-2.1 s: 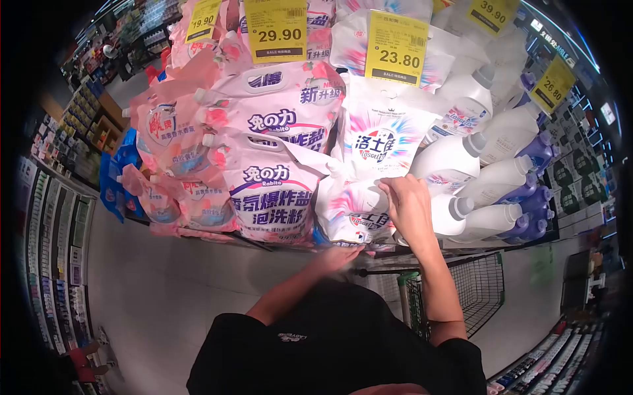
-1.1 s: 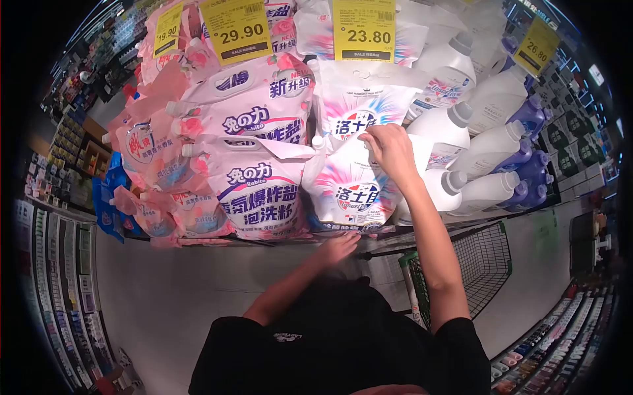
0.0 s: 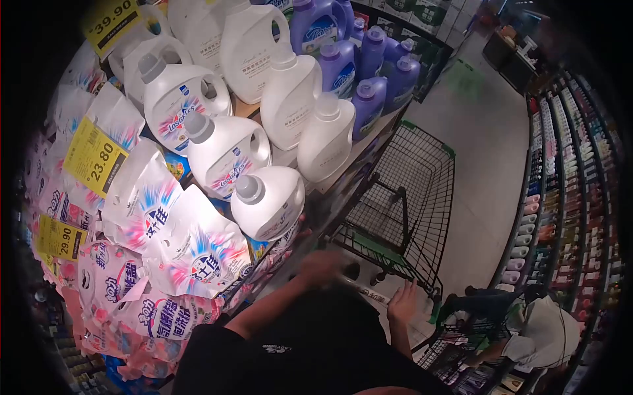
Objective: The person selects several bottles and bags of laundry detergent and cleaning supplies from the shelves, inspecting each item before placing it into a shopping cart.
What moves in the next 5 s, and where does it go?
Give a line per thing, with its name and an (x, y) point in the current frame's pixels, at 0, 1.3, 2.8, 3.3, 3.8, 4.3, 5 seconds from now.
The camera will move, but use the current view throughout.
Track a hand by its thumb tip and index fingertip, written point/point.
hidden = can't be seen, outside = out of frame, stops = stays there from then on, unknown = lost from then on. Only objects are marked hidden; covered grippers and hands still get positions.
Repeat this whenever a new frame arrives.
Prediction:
shopping cart with green trim: (396, 207) (442, 136) (454, 107) (454, 107) (454, 107) (454, 107) (447, 117)
white laundry detergent bottle: (324, 140) (324, 140) (350, 138) (410, 100) (444, 113) (479, 118) (453, 123)
left hand: (334, 265)/(339, 256) (410, 151)/(405, 153) (375, 150)/(367, 143) (394, 133)/(382, 115) (401, 113)/(414, 108) (430, 120)/(440, 123) (423, 152)/(420, 154)
right hand: (400, 290)/(407, 280) (458, 184)/(458, 182) (370, 145)/(354, 117) (442, 88)/(437, 78) (474, 113)/(476, 110) (500, 120)/(502, 113) (454, 113)/(459, 109)

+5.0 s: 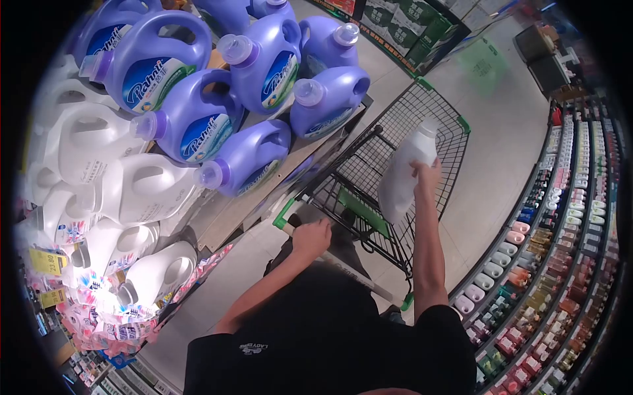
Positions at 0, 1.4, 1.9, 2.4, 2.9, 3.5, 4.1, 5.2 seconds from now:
shopping cart with green trim: (386, 183) (397, 173) (426, 164) (457, 137) (457, 98) (435, 43) (415, 25) outside
white laundry detergent bottle: (408, 175) (290, 20) stops
left hand: (329, 228)/(324, 229) (332, 202)/(329, 197) (357, 196)/(354, 194) (402, 172)/(398, 168) (413, 136)/(410, 135) (422, 92)/(413, 88) (411, 65)/(397, 60) (369, 22)/(348, 18)
right hand: (412, 163)/(429, 151) (388, 266)/(394, 258) (416, 251)/(415, 247) (469, 204)/(463, 201) (484, 150)/(478, 152) (477, 91)/(473, 97) (460, 56)/(458, 60) (399, 2)/(396, 1)

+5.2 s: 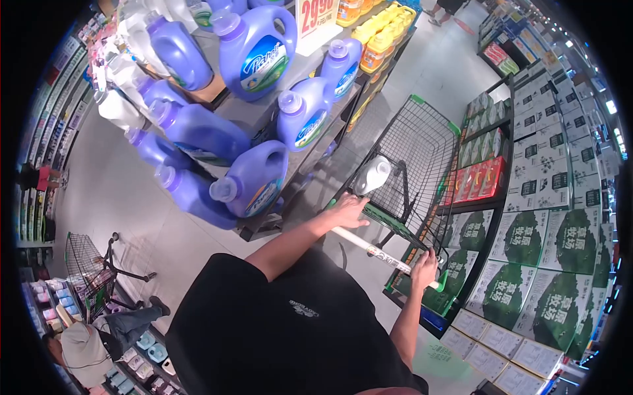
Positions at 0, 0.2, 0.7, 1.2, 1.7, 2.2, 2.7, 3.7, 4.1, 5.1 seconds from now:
shopping cart with green trim: (405, 178) (407, 164) (423, 146) (442, 126) (440, 109) (440, 109) (440, 109) (440, 109) (440, 109) (435, 114)
purple laundry detergent bottle: (305, 114) (305, 114) (305, 114) (305, 114) (311, 107) (335, 98) (406, 100) (407, 94) (417, 94) (435, 124)
left hand: (367, 223)/(367, 197) (374, 210)/(373, 186) (393, 184)/(389, 162) (399, 172)/(392, 173) (343, 147)/(342, 144) (349, 141)/(341, 129) (360, 110)/(373, 110) (375, 92)/(391, 93) (386, 98)/(398, 100) (394, 165)/(388, 168)
right hand: (428, 252)/(433, 248) (433, 238)/(433, 238) (464, 211)/(459, 210) (391, 99)/(384, 91) (334, 104)/(320, 89) (358, 113)/(349, 88) (432, 112)/(429, 104) (411, 147)/(406, 105) (418, 144)/(419, 107) (426, 128)/(436, 127)

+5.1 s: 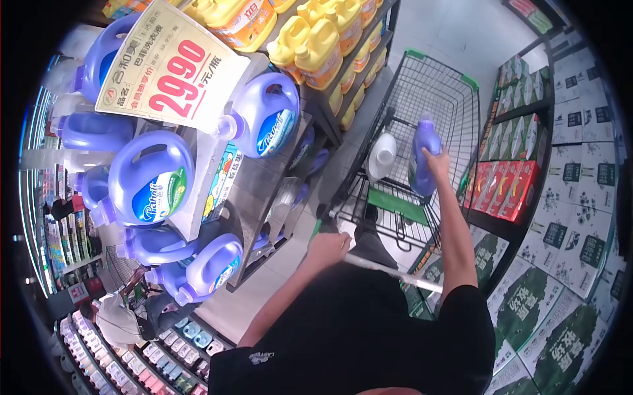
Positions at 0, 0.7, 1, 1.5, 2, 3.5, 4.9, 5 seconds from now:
shopping cart with green trim: (415, 158) (418, 153) (423, 141) (437, 120) (440, 91) (448, 54) stops
purple laundry detergent bottle: (424, 160) (403, 164) (426, 91) stops
yellow dish soap jug: (319, 57) (319, 57) (319, 57) (319, 57) (319, 57) (328, 64) (456, 47) (460, 51)
left hand: (349, 241)/(343, 243) (352, 237)/(345, 238) (367, 220)/(354, 225) (383, 175)/(370, 180) (400, 120)/(386, 127) (366, 98)/(363, 98) (447, 55)/(443, 36) (444, 64)/(453, 52)
right hand: (423, 148)/(441, 141) (401, 182)/(411, 177) (440, 222)/(444, 214) (458, 222)/(454, 221) (474, 172)/(470, 177) (348, 51)/(333, 40) (458, 5)/outside (458, 5)/(447, 0)

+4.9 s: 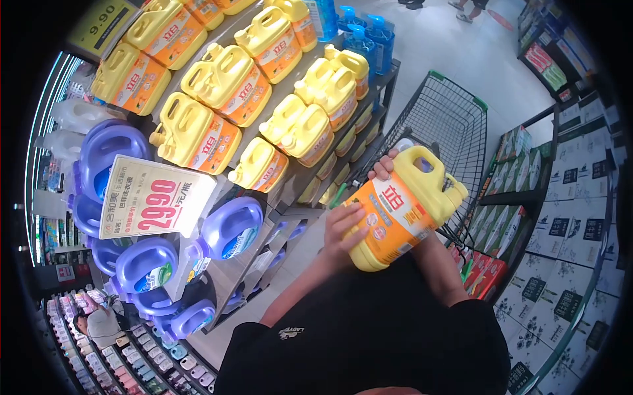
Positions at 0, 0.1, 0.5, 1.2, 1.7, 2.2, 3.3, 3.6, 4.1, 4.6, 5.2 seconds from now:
shopping cart with green trim: (435, 148) (435, 148) (435, 148) (435, 148) (431, 161) (432, 156) (441, 150) (433, 147) (432, 149) (427, 150) (427, 150)
yellow dish soap jug: (401, 209) (404, 214) (405, 217) (390, 193) (464, 197) (447, 182) (424, 185) (428, 180) stops
yellow dish soap jug: (310, 135) (310, 135) (310, 135) (310, 135) (310, 135) (310, 135) (310, 135) (310, 135) (310, 135) (317, 146) (375, 164)
left hand: (376, 234)/(367, 228) (372, 240)/(375, 243) (376, 241)/(377, 248) (366, 224)/(359, 194) (389, 208)/(388, 199) (385, 209)/(384, 204) (385, 209)/(384, 204) (385, 205)/(382, 202) (385, 205)/(385, 197) (345, 219)/(348, 214) (362, 221)/(358, 190)
right hand: (420, 159)/(395, 154) (422, 154)/(400, 160) (421, 148)/(406, 167) (449, 174)/(437, 161) (472, 191)/(478, 183) (454, 171)/(458, 170) (424, 184)/(423, 183) (443, 182)/(442, 181) (345, 130)/(333, 119) (322, 144)/(304, 137) (376, 123)/(380, 102)

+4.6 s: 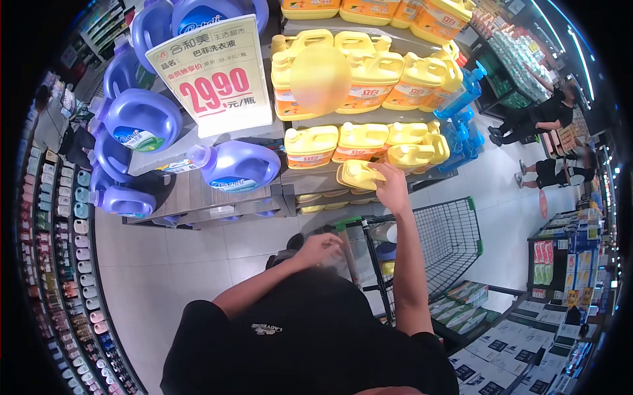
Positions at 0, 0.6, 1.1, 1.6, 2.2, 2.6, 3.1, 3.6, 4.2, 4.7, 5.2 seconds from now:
shopping cart with green trim: (423, 249) (423, 249) (423, 249) (429, 259) (438, 261) (440, 255) (451, 253) (466, 244) (483, 213) (492, 197) (501, 187)
yellow dish soap jug: (360, 176) (391, 227) (412, 269) (430, 294) (405, 278) (406, 280) (433, 252) stops
left hand: (337, 245)/(341, 243) (362, 260)/(372, 236) (382, 279)/(389, 264) (373, 268)/(376, 262) (372, 267)/(376, 260) (377, 268)/(381, 260) (397, 244)/(397, 235) (423, 234)/(420, 232) (447, 219)/(448, 213) (463, 209)/(467, 201) (478, 204)/(480, 194)
right hand: (377, 182)/(371, 165) (436, 210)/(449, 200) (456, 276)/(461, 264) (441, 295)/(453, 294) (402, 281)/(402, 280) (410, 286)/(410, 283) (406, 324)/(411, 320) (443, 309)/(445, 306) (468, 272)/(469, 271) (483, 257)/(485, 255) (501, 239)/(501, 237)

